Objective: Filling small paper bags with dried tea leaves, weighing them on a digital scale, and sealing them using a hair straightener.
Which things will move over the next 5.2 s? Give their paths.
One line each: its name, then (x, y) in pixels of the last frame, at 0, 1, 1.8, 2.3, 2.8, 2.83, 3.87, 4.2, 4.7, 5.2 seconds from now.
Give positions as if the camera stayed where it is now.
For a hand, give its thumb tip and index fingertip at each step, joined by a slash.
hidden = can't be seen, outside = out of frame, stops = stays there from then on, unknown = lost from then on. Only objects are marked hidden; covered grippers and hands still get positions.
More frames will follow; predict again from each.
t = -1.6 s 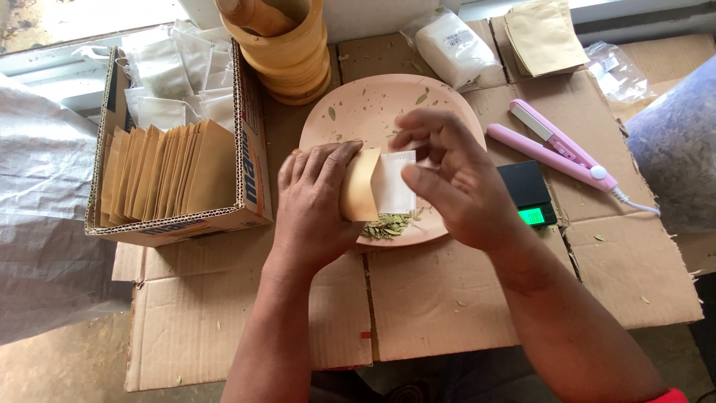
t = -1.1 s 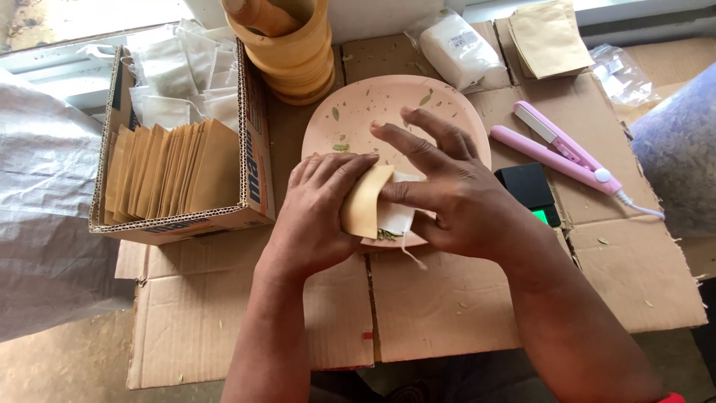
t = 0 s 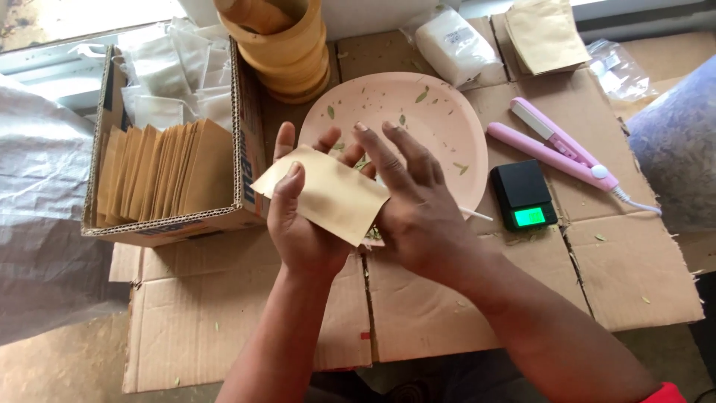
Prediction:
brown paper pouch: (324, 193) (345, 154) (346, 158) (353, 162) (333, 155) (334, 155) (349, 161) (352, 161) (352, 160) (355, 148)
left hand: (296, 170)/(288, 128) (299, 125)/(327, 101) (303, 128)/(325, 105) (313, 127)/(338, 106) (282, 126)/(313, 107) (284, 127)/(315, 107) (297, 131)/(330, 118) (302, 133)/(332, 116) (301, 132)/(333, 118) (319, 133)/(315, 108)
right hand: (339, 242)/(353, 192) (397, 172)/(384, 167) (397, 201)/(369, 187) (397, 208)/(390, 212) (379, 196)/(383, 186) (378, 194)/(383, 185) (426, 179)/(395, 185) (410, 191)/(385, 186) (408, 178)/(390, 178) (414, 159)/(421, 112)

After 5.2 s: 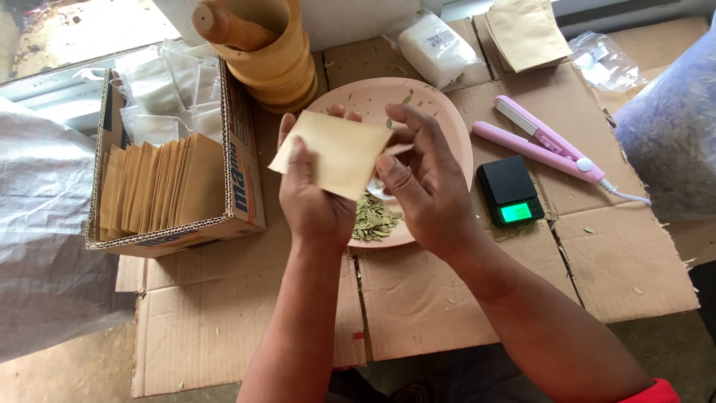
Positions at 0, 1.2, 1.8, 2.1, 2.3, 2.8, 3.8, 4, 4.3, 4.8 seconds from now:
brown paper pouch: (333, 152) (353, 216) (345, 203) (339, 201) (335, 200) (340, 200) (342, 207) stops
pink hair straightener: (539, 142) (539, 142) (539, 142) (539, 142) (539, 142) (541, 114) (374, 171) stops
left hand: (296, 140)/(292, 116) (351, 193)/(347, 196) (332, 176)/(332, 187) (324, 175)/(313, 199) (321, 175)/(324, 187) (325, 176)/(324, 191) (327, 177)/(328, 194) (328, 179)/(331, 188) (328, 180)/(336, 182) (330, 179)/(334, 189)
right hand: (383, 160)/(390, 114) (364, 171)/(369, 133) (378, 161)/(384, 129) (496, 109)/(501, 94) (541, 138)/(556, 110) (555, 148)/(564, 100) (383, 188)/(384, 153) stops

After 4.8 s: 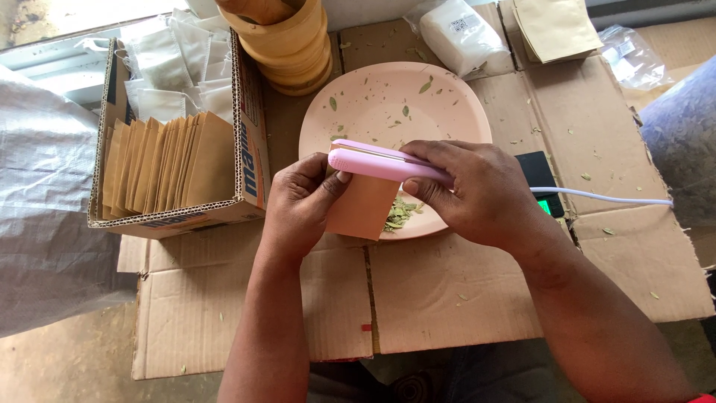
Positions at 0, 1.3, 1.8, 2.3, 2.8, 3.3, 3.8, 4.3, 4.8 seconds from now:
pink hair straightener: (398, 165) (400, 164) (400, 164) (400, 166) (393, 176) (382, 181) stops
left hand: (349, 169)/(351, 180) (348, 170)/(354, 176) (349, 170)/(356, 174) (342, 176)/(344, 146) (352, 188)/(340, 156) (349, 193)/(341, 167) stops
right hand: (405, 185)/(406, 149) (405, 183)/(408, 151) (405, 182)/(407, 148) (403, 187)/(410, 149) (405, 198)/(411, 159) (399, 195)/(409, 163) stops

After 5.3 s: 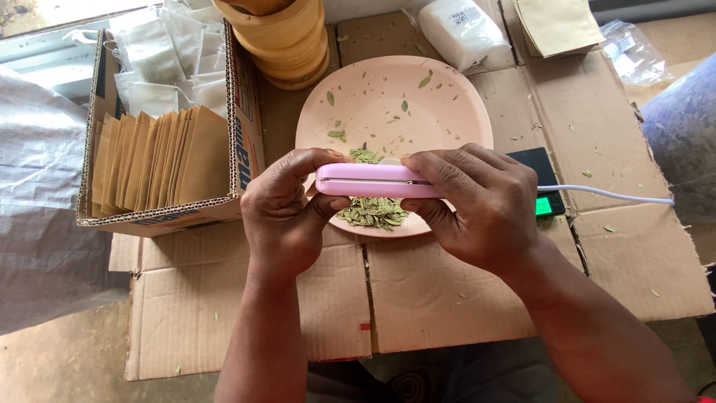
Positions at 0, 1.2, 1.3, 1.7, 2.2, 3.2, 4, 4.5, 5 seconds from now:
brown paper pouch: hidden hidden hidden hidden (349, 174) (331, 150) (333, 153) (353, 167) (341, 155)
pink hair straightener: (387, 181) (388, 181) (387, 181) (388, 178) (402, 160) (554, 108) (573, 122) stops
left hand: (350, 193)/(341, 165) (353, 191)/(343, 166) (352, 191)/(344, 165) (352, 194)/(339, 157) (344, 170)/(340, 156) (307, 146)/(307, 144) (302, 143)/(290, 134) (320, 149)/(305, 120) (301, 134)/(300, 111)
right hand: (399, 194)/(410, 161) (399, 194)/(411, 160) (399, 194)/(411, 161) (399, 193)/(412, 159) (412, 188)/(423, 140) (568, 106)/(598, 74) (371, 175)/(362, 151) (400, 159)/(383, 133) (404, 147)/(404, 113)

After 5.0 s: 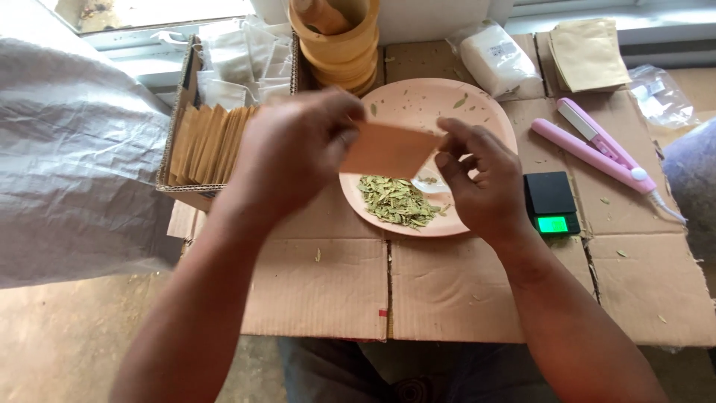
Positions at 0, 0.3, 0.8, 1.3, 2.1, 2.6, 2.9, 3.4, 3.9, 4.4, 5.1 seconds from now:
brown paper pouch: (387, 150) (250, 68) (233, 114) (257, 133) (268, 142) (267, 160) (268, 158) (269, 160) (270, 161) (275, 148) (275, 148)
left hand: (357, 130)/(359, 111) (204, 80)/(199, 73) (203, 138)/(192, 130) (233, 159)/(223, 153) (253, 161)/(240, 161) (277, 114)/(286, 101) (279, 121)/(284, 111) (272, 133)/(274, 128) (283, 128)/(284, 115) (279, 111)/(286, 98) (219, 65)/(214, 56)
right hand: (439, 151)/(443, 123) (439, 158)/(436, 128) (430, 157)/(429, 135) (430, 159)/(427, 138) (429, 160)/(425, 143) (434, 165)/(429, 142) (433, 156)/(429, 141) (434, 156)/(431, 141) stops

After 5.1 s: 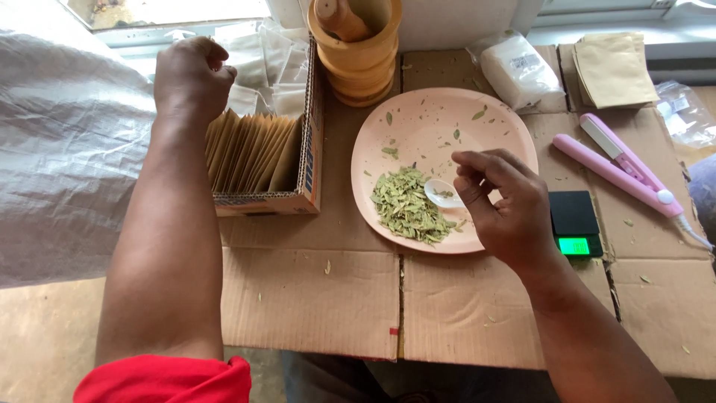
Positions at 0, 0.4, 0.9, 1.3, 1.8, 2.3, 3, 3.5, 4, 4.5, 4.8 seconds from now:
white tea bag: (243, 56) (247, 54) (235, 48) (222, 49) (430, 171) (446, 180) (444, 184) stops
left hand: (233, 69)/(228, 59) (256, 67)/(222, 40) (234, 45)/(222, 29) (213, 42)/(194, 41) (420, 168)/(415, 161) (431, 178)/(430, 176) (429, 187)/(425, 181) (436, 192)/(423, 185) (435, 188)/(429, 179) stops
right hand: (458, 177)/(456, 158) (458, 177)/(456, 156) (459, 178)/(458, 157) (462, 176)/(460, 156) (468, 173)/(477, 143) (458, 172)/(464, 148) (450, 174)/(458, 152) (446, 175)/(452, 156) (449, 174)/(456, 154) stops

